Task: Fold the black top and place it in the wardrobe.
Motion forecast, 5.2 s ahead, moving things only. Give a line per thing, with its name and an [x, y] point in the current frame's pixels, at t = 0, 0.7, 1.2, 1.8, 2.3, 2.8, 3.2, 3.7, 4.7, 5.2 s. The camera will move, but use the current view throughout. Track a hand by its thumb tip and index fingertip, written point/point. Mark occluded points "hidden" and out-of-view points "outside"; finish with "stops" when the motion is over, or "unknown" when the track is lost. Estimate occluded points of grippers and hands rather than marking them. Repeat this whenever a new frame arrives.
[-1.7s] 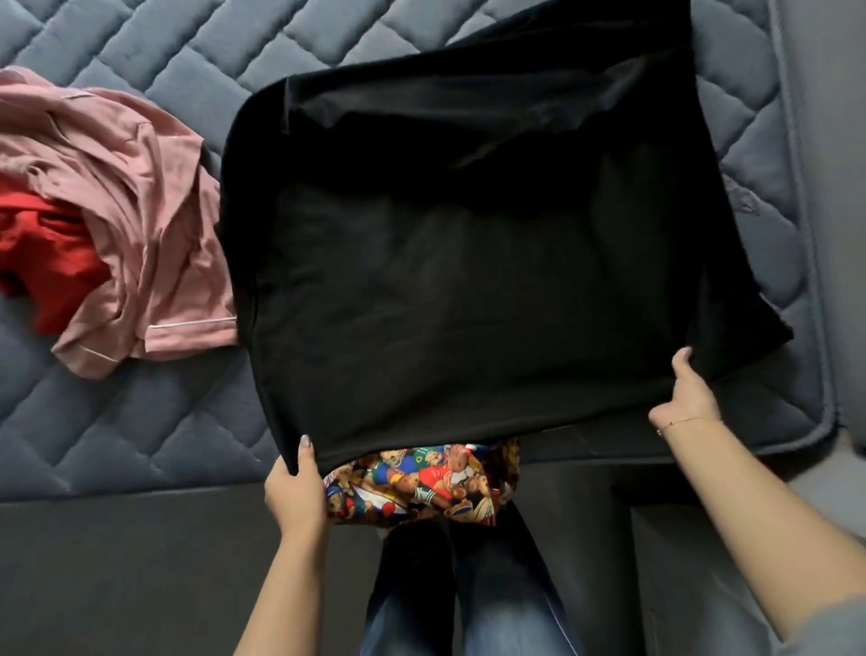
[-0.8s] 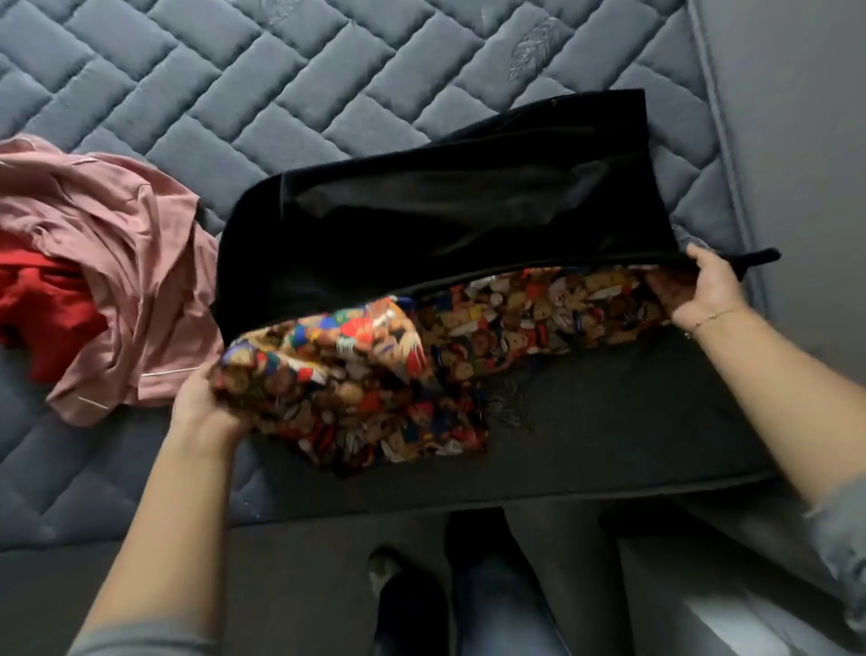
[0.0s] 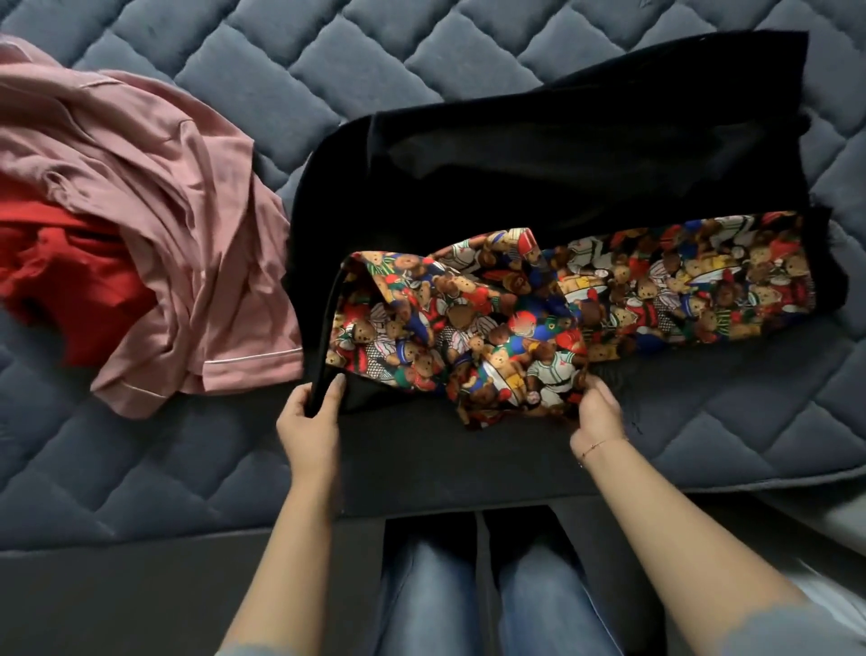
black top with patterned sleeve: [548, 237] [544, 248] [554, 233] [562, 232] [535, 235] [528, 231] [535, 229] [543, 233] [535, 239] [523, 221]
left hand: [339, 376]/[338, 386] [400, 333]/[410, 329] [468, 258]/[484, 268] [545, 301]/[551, 293] [462, 341]/[469, 335] [609, 320]/[597, 304] [468, 293]/[424, 283] [452, 306]/[458, 302] [504, 247]/[505, 230] [467, 58]/[453, 67]
right hand: [574, 371]/[571, 366] [669, 353]/[656, 346] [658, 283]/[636, 325] [799, 260]/[784, 244] [757, 313]/[756, 303] [780, 295]/[831, 276] [737, 254]/[745, 208] [765, 256]/[779, 238] [720, 253]/[707, 235] [715, 56]/[719, 51]

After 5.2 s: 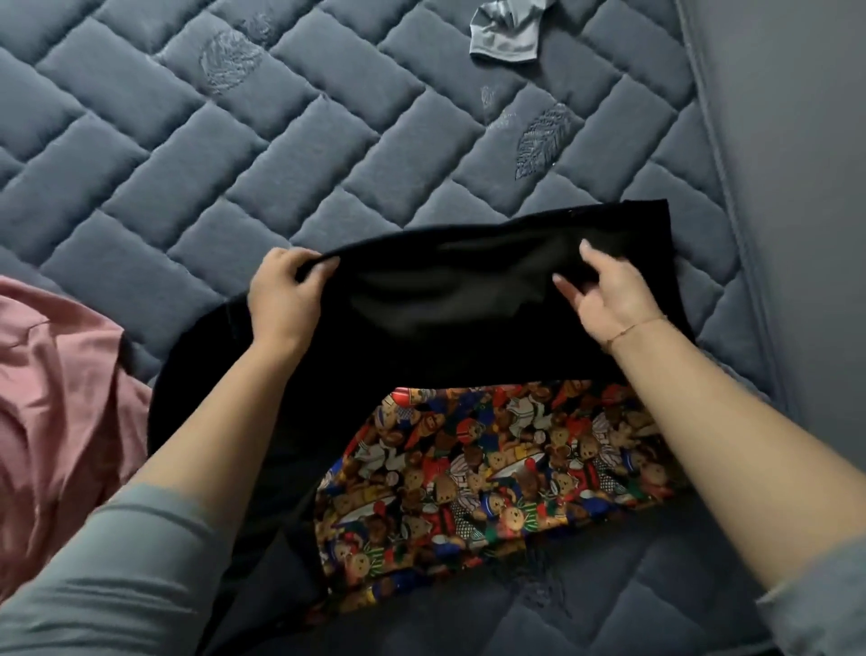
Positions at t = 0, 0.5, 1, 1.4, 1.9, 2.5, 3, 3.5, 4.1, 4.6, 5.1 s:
black top with patterned sleeve: [419, 392] [416, 354] [437, 358] [456, 357] [426, 416] [439, 397] [446, 392] [407, 408] [403, 471] [443, 462] [461, 466]
left hand: [334, 257]/[326, 260] [254, 241]/[203, 194] [413, 258]/[392, 220] [409, 268]/[391, 254] [431, 448]/[443, 419] [488, 372]/[464, 330] [478, 366]/[471, 324] [244, 382]/[185, 370] [242, 553]/[232, 540] [186, 538]/[224, 514] [252, 554]/[236, 537]
right hand: [577, 245]/[581, 238] [522, 278]/[526, 247] [531, 269]/[557, 186] [653, 251]/[632, 231] [692, 401]/[669, 376] [532, 365]/[527, 321] [559, 318]/[568, 286] [338, 217]/[351, 222] [439, 495]/[421, 450] [545, 419]/[523, 413] [571, 446]/[590, 433]

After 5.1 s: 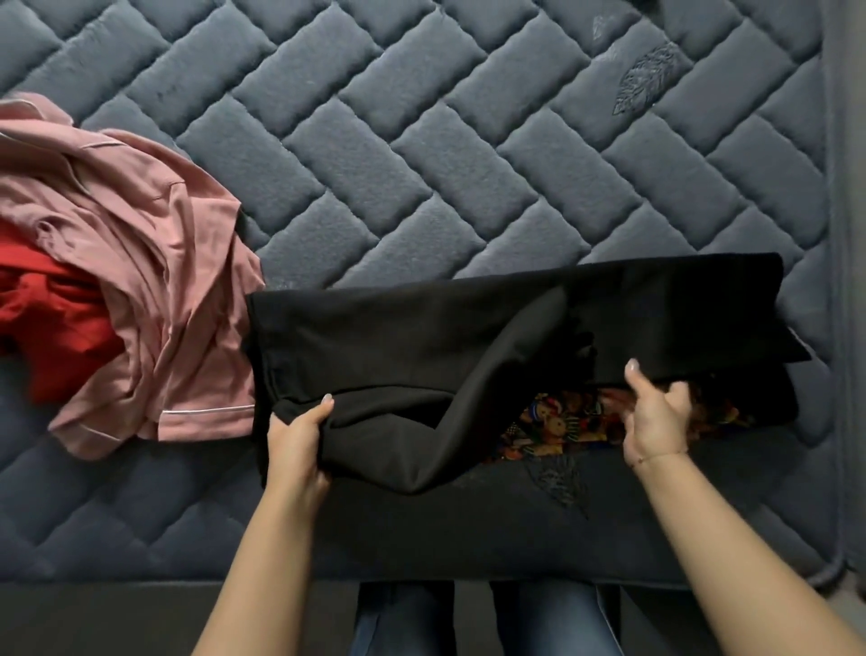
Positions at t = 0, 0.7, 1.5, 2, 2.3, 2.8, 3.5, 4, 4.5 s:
black top with patterned sleeve: [521, 365] [507, 359] [522, 356] [516, 386] [510, 364] [521, 356] [519, 359] [515, 359] [510, 368]
left hand: [338, 398]/[323, 387] [451, 351]/[432, 302] [433, 424]/[423, 407] [398, 456]/[397, 445] [424, 332]/[412, 318] [458, 296]/[454, 303] [504, 361]/[474, 314] [455, 377]/[432, 398] [430, 393]/[394, 406]
right hand: [626, 363]/[646, 355] [536, 316]/[538, 279] [518, 355]/[541, 337] [766, 372]/[745, 343] [730, 397]/[699, 364] [734, 313]/[747, 322] [733, 297]/[746, 295] [761, 345]/[758, 353] [764, 386]/[758, 392]

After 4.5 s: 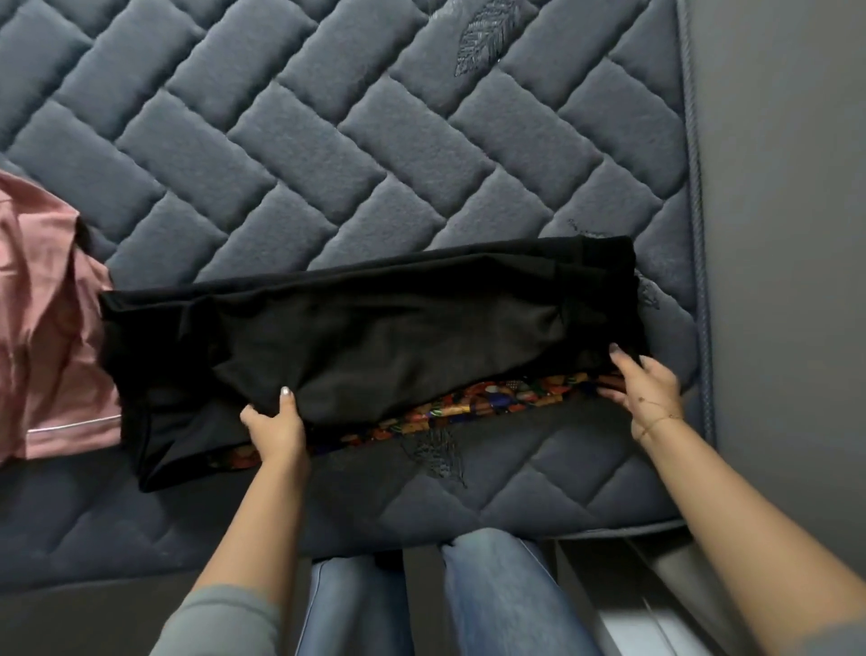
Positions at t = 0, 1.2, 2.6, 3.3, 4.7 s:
black top with patterned sleeve: [372, 352] [384, 348] [230, 372] [193, 383] [300, 374]
left hand: [283, 386]/[257, 401] [562, 294]/[579, 307] [139, 387]/[128, 371] [125, 428]/[128, 419] [251, 484]/[245, 496]
right hand: [610, 345]/[613, 350] [663, 274]/[607, 292] [234, 365]/[242, 310] [153, 492]/[149, 418] [388, 436]/[399, 441]

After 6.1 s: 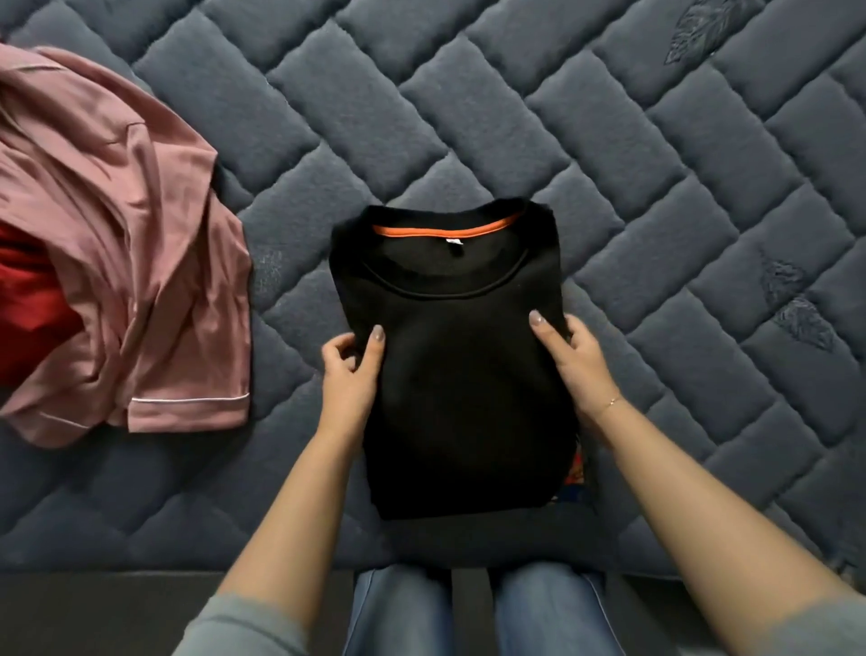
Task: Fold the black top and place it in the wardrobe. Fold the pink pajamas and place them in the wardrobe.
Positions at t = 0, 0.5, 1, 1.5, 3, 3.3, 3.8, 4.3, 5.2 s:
black top with patterned sleeve: [460, 365] [481, 444] hidden hidden hidden hidden hidden hidden hidden
left hand: [382, 330]/[365, 336] [409, 427]/[397, 410] unknown
right hand: [530, 317]/[529, 319] [532, 394]/[527, 358] unknown

